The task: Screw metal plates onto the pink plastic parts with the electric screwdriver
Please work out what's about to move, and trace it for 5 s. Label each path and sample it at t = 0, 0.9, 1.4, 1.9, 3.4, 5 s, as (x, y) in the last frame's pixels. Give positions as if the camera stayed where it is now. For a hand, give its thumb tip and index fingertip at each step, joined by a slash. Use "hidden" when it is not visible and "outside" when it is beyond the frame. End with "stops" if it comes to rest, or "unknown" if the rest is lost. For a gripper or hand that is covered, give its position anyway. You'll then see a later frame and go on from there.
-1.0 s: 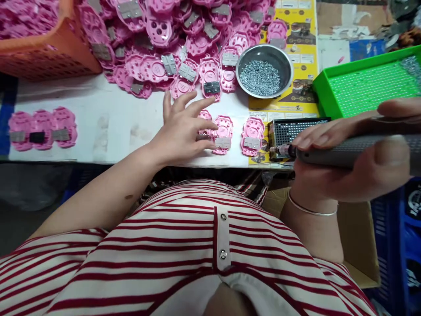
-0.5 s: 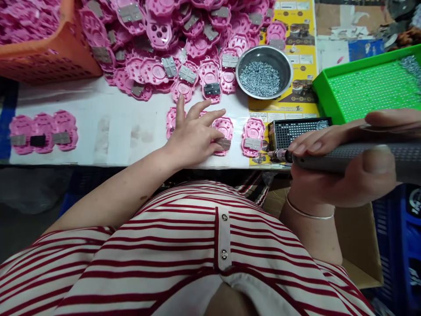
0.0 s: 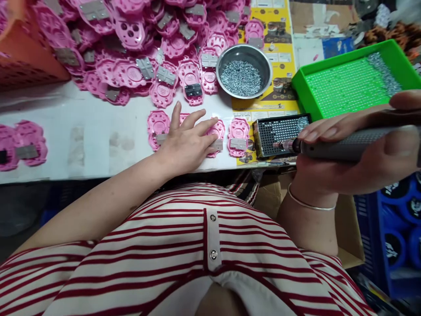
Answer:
grey electric screwdriver: (352, 146) (385, 97) (375, 126) hidden (358, 131) hidden
left hand: (214, 145)/(216, 140) (219, 147)/(225, 138) (231, 146)/(235, 132) (232, 175)/(233, 162) (222, 142)/(215, 140) (223, 141)/(223, 143)
right hand: (394, 117)/(394, 97) (353, 83)/(358, 64) outside unknown

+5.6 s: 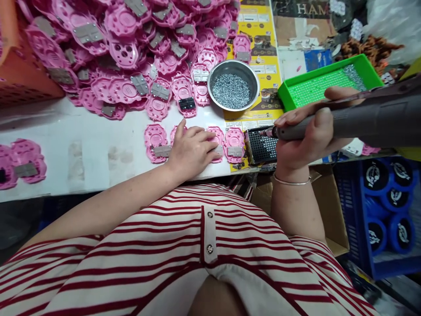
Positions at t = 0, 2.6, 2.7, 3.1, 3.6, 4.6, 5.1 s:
grey electric screwdriver: (349, 121) (298, 121) (308, 121) (351, 121) (344, 126) (282, 137) (293, 136)
left hand: (219, 151)/(219, 148) (216, 155)/(213, 145) (216, 156)/(214, 145) (216, 156)/(215, 148) (218, 159)/(216, 140) (217, 156)/(215, 145) (216, 153)/(215, 146)
right hand: (322, 107)/(328, 92) (224, 137)/(223, 118) unknown

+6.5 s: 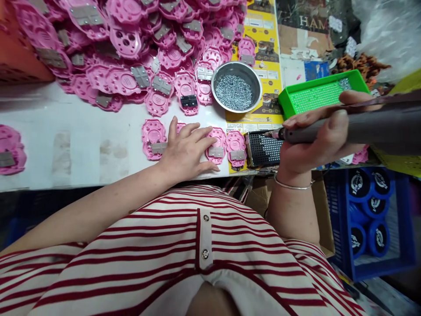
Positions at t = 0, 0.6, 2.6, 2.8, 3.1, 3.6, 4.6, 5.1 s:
grey electric screwdriver: (352, 126) (333, 153) hidden hidden (350, 193) (346, 191) (335, 194) (316, 184)
pink plastic part with metal plate: (236, 148) (236, 148) (236, 148) (236, 148) (237, 150) (232, 122) (221, 115) hidden
pink plastic part with metal plate: (216, 146) (216, 146) (216, 146) (216, 146) (216, 140) (215, 130) (211, 123) hidden
left hand: (219, 166)/(217, 142) (225, 162)/(224, 158) (217, 160)/(219, 141) (219, 158)/(229, 140) (232, 162)/(231, 145) (215, 117)/(206, 109) (213, 126)/(201, 114) (182, 152)/(174, 122)
right hand: (341, 109)/(347, 94) (306, 158)/(304, 117) unknown

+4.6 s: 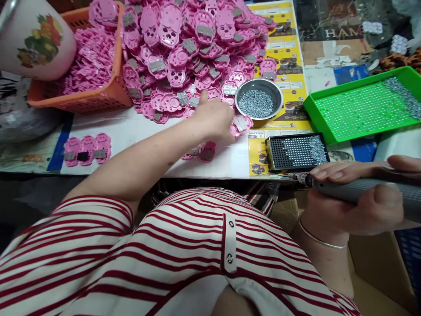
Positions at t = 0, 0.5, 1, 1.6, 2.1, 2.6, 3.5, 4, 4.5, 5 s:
grey electric screwdriver: (362, 190) (340, 181) (370, 178) (371, 140) (356, 158) (336, 182) (329, 156) (323, 152) (321, 146) (320, 140)
pink plastic part with metal plate: (207, 150) (206, 145) (238, 154) (251, 153) stops
pink plastic part with metal plate: (189, 154) (190, 145) (221, 144) (230, 141) stops
left hand: (235, 135)/(225, 125) (207, 156)/(203, 132) (238, 164)/(237, 153) (253, 168)/(248, 153) (263, 172)/(266, 162) (260, 175)/(259, 158) (254, 160)/(250, 157) stops
right hand: (373, 179)/(392, 164) (366, 173)/(365, 159) (400, 164)/(398, 142) (350, 129)/(356, 113) unknown

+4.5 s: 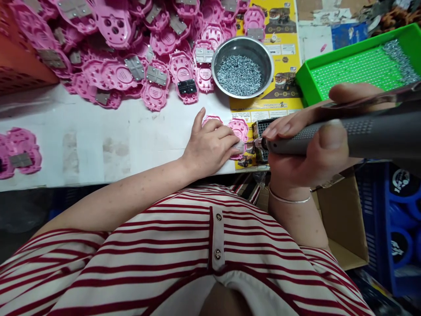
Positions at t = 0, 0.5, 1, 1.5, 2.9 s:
grey electric screwdriver: (342, 136) (339, 127) (337, 116) (337, 108) (347, 98)
right hand: (325, 117)/(331, 85) (316, 111)/(323, 84) (304, 112)/(317, 83) (288, 105)/(293, 88) (277, 112)/(278, 90)

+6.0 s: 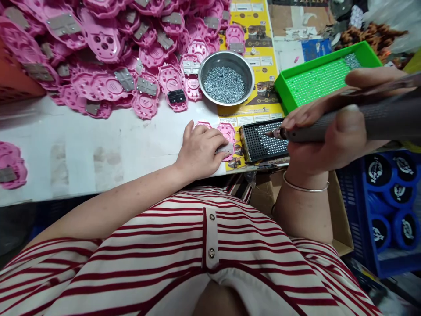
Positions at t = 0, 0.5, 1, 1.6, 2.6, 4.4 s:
grey electric screwdriver: (349, 123) (354, 120) (328, 176) (309, 157) (298, 127) (311, 175)
left hand: (229, 149)/(226, 145) (228, 152)/(226, 146) (237, 162)/(234, 161) (227, 148)/(227, 145) (228, 148)/(227, 144) (237, 167)/(233, 145)
right hand: (351, 104)/(352, 72) (325, 113)/(333, 88) unknown

